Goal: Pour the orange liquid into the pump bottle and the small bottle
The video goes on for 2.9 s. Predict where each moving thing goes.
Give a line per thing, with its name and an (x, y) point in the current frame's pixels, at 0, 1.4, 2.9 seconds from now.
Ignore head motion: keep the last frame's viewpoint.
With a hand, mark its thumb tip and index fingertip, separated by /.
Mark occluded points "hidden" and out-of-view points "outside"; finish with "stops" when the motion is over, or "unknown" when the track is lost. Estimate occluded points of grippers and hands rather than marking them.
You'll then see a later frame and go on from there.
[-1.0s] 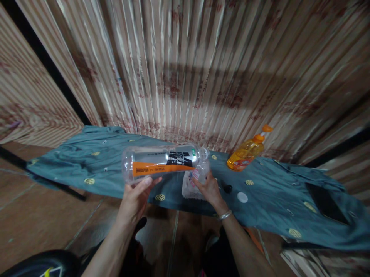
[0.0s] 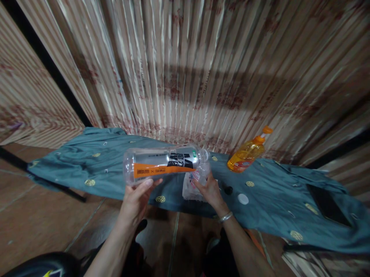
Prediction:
left hand: (154, 178)/(149, 177) (154, 178)/(147, 169) (153, 178)/(146, 171)

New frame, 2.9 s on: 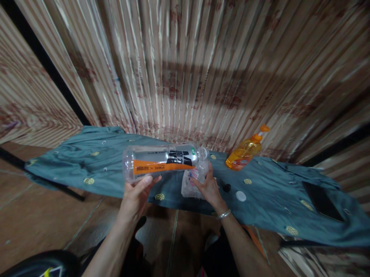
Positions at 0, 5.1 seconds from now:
left hand: (153, 175)/(145, 168) (155, 174)/(148, 176)

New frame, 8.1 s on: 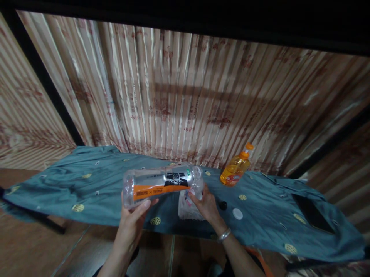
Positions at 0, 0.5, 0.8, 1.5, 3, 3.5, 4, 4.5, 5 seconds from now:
left hand: (149, 198)/(137, 182) (149, 198)/(135, 181) (149, 198)/(135, 180) (150, 197)/(141, 185) (151, 199)/(140, 183) (150, 199)/(139, 182) (148, 198)/(139, 182) (150, 197)/(143, 190) (150, 195)/(143, 189)

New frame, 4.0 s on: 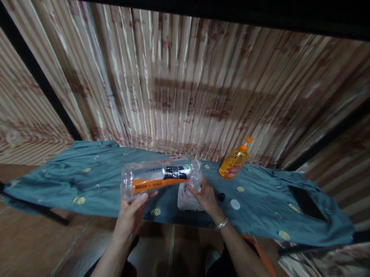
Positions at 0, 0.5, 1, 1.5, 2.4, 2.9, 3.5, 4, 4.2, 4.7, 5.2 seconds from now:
left hand: (147, 190)/(137, 175) (148, 189)/(141, 183) (148, 187)/(141, 182) (148, 187)/(143, 181) (148, 185)/(142, 175) (148, 185)/(141, 174) (147, 186)/(141, 172) (147, 188)/(134, 167) (147, 187)/(135, 167) (147, 189)/(134, 167) (148, 192)/(134, 170)

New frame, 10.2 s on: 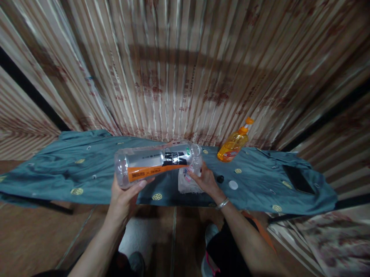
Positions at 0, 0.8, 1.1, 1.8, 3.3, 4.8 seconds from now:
left hand: (146, 179)/(135, 163) (147, 181)/(125, 156) (148, 181)/(127, 157) (148, 181)/(126, 157) (148, 181)/(128, 157) (147, 181)/(124, 156)

